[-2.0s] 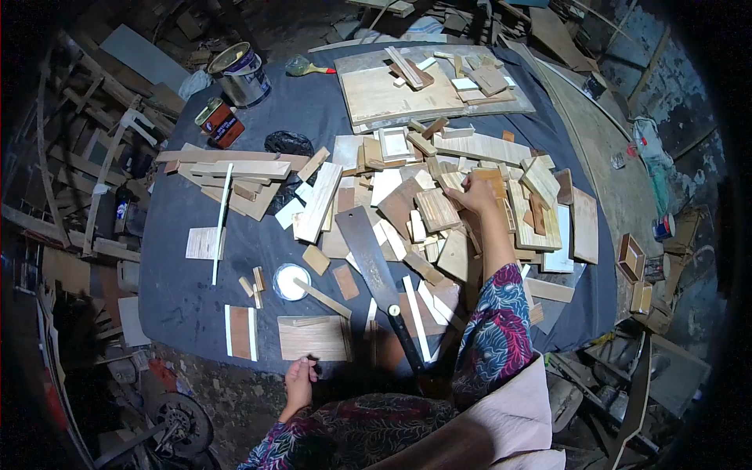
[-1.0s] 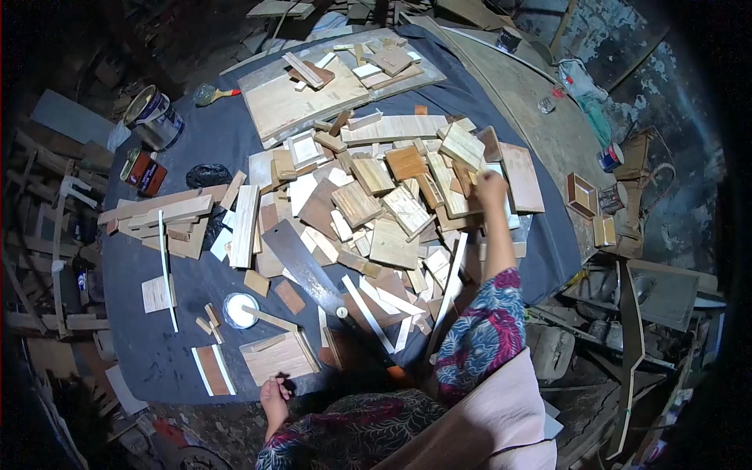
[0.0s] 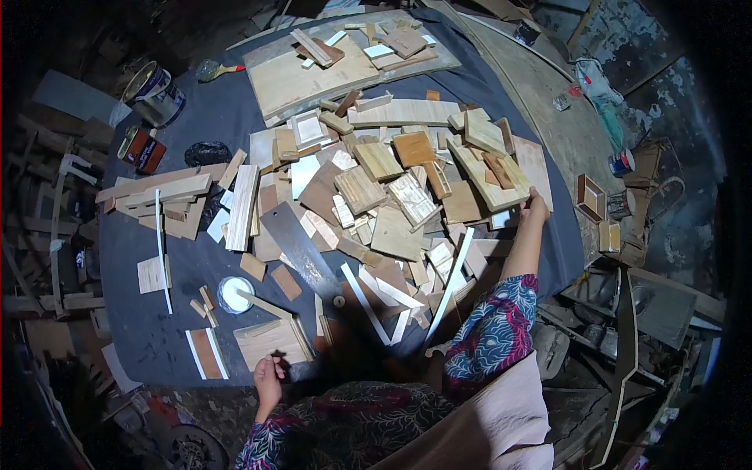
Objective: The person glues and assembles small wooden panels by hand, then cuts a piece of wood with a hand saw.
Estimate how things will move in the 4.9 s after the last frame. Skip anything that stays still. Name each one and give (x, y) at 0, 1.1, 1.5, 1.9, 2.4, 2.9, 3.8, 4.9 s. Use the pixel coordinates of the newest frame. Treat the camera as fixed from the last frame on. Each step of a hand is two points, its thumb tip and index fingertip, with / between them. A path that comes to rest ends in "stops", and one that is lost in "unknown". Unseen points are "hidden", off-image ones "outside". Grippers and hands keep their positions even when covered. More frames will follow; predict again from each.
small square pale panel with edge strip: hidden (488, 180) (465, 233) (319, 361) (283, 382) (273, 382) (257, 379) (240, 385)
short tan wooden strip: (262, 329) (262, 329) (262, 329) (262, 329) (262, 329) (262, 329) (256, 329) (318, 231)
left hand: (267, 356)/(279, 361) (276, 370)/(288, 374) (287, 375)/(287, 367) (309, 367)/(313, 354) (267, 383)/(265, 370) (258, 389)/(253, 376) (242, 382)/(244, 376) (228, 390)/(233, 383)
right hand: (530, 186)/(531, 191) (509, 193)/(508, 190) (496, 250)/(495, 243) (344, 375)/(345, 370) (297, 396)/(302, 390) (288, 387)/(288, 378) (254, 350)/(245, 337) (276, 370)/(258, 350)

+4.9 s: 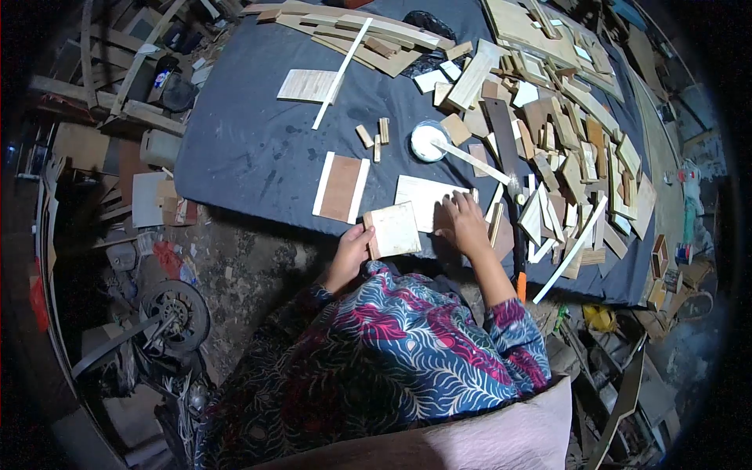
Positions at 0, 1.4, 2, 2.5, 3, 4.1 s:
small square pale panel with edge strip: (392, 230) (409, 213) (410, 216) (412, 216) (409, 227) (413, 233)
rectangular wood-grain plywood panel: (429, 202) (574, 204) (575, 220) stops
short tan wooden strip: (525, 139) (525, 139) (523, 135) (507, 194) (425, 207) (429, 216)
left hand: (375, 229)/(380, 226) (398, 208)/(386, 199) (393, 223)/(385, 215) (395, 203)/(387, 190) (411, 200)/(416, 189) (411, 205)/(415, 202)
right hand: (442, 232)/(444, 199) (563, 222)/(589, 204) (522, 146)/(534, 146) (509, 209)/(507, 213) (436, 219)/(440, 219) (448, 233)/(452, 231)

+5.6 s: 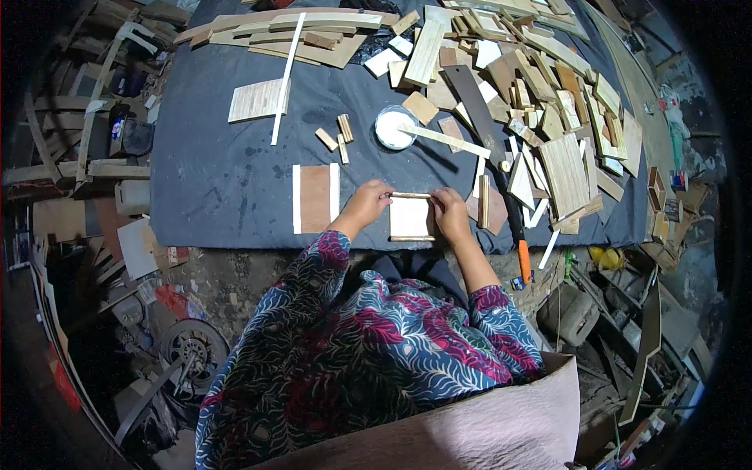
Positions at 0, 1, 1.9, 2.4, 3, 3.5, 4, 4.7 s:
short tan wooden strip: (411, 195) (422, 178) (435, 191) (440, 196) (429, 212) stops
left hand: (390, 200)/(392, 192) (385, 201)/(381, 186) (386, 196)/(385, 191) (406, 251)/(403, 241) (422, 197)/(416, 185) (424, 201)/(420, 190) (417, 191)/(420, 190) (420, 195)/(420, 191)
right hand: (435, 200)/(433, 195) (443, 189)/(440, 183) (456, 202)/(454, 196) (451, 212)/(453, 213) (439, 228)/(442, 228) (442, 246)/(443, 237) stops

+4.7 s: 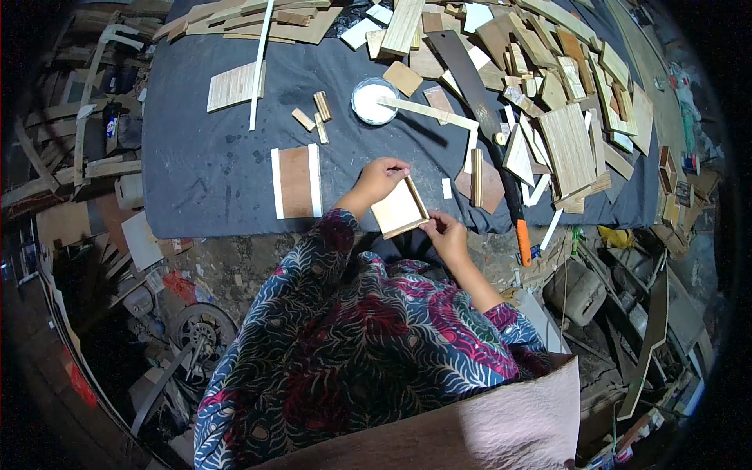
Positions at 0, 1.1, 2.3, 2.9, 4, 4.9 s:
rectangular wood-grain plywood panel: (568, 149) (568, 149) (575, 142) (574, 138) (608, 144) hidden
right hand: (427, 224)/(431, 215) (427, 226)/(424, 205) (551, 167)/(566, 160) (566, 173)/(601, 145) (565, 56)/(573, 56) outside

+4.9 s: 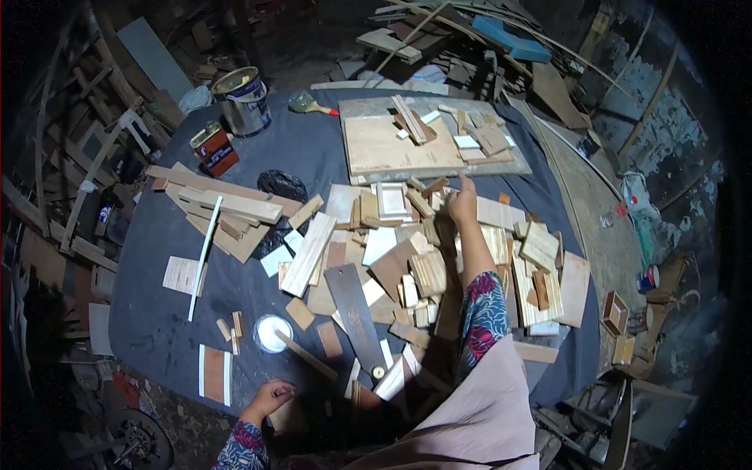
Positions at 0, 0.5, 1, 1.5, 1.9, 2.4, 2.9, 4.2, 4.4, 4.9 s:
small square pale panel with edge strip: (288, 416) (287, 414) (288, 414) (289, 415) (289, 414) (289, 413) (289, 413) (286, 417) (302, 402) (291, 398)
short tan wooden strip: hidden hidden hidden hidden hidden hidden hidden (419, 371) (414, 413) (335, 427)
short dark brown wooden strip: (434, 187) (447, 200) (442, 215) (461, 210) (457, 204) (456, 198) (463, 197) (443, 202) stops
left hand: (293, 396)/(293, 391) (291, 395)/(292, 389) (289, 396)/(291, 389) (291, 394)/(293, 389) (292, 394)/(294, 390) (291, 394)/(292, 389) (290, 395)/(293, 389) (290, 431)/(285, 419) (289, 421)/(295, 414) (277, 400)/(267, 384)
right hand: (455, 188)/(459, 175) (465, 200)/(464, 205) (459, 222)/(460, 217) (472, 224)/(471, 217) (459, 214)/(465, 216) (469, 205)/(470, 208) (469, 202)/(477, 203) (415, 373)/(419, 359) (415, 407)/(415, 398) (340, 429)/(358, 418)

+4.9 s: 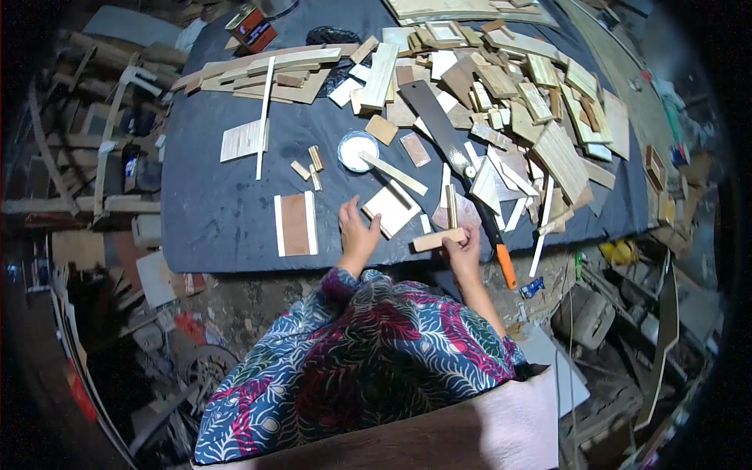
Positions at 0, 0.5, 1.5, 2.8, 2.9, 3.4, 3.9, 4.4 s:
small square pale panel with edge strip: (391, 208) (388, 227) stops
short tan wooden strip: (438, 240) (412, 255) (383, 245) (421, 276) (425, 277) (396, 270) (386, 246) (387, 246)
left hand: (375, 217)/(363, 199) (371, 209)/(373, 196) (369, 245)/(364, 237) (410, 279)/(415, 267) (411, 283)/(417, 273) (388, 263)/(390, 248) (364, 247)/(363, 231) (367, 246)/(363, 232)
right hand: (445, 240)/(460, 225) (427, 264)/(431, 261) (404, 255)/(402, 248) (428, 282)/(429, 272) (429, 285)/(433, 277) (421, 281)/(422, 277) (411, 256)/(410, 250) (411, 256)/(410, 250)

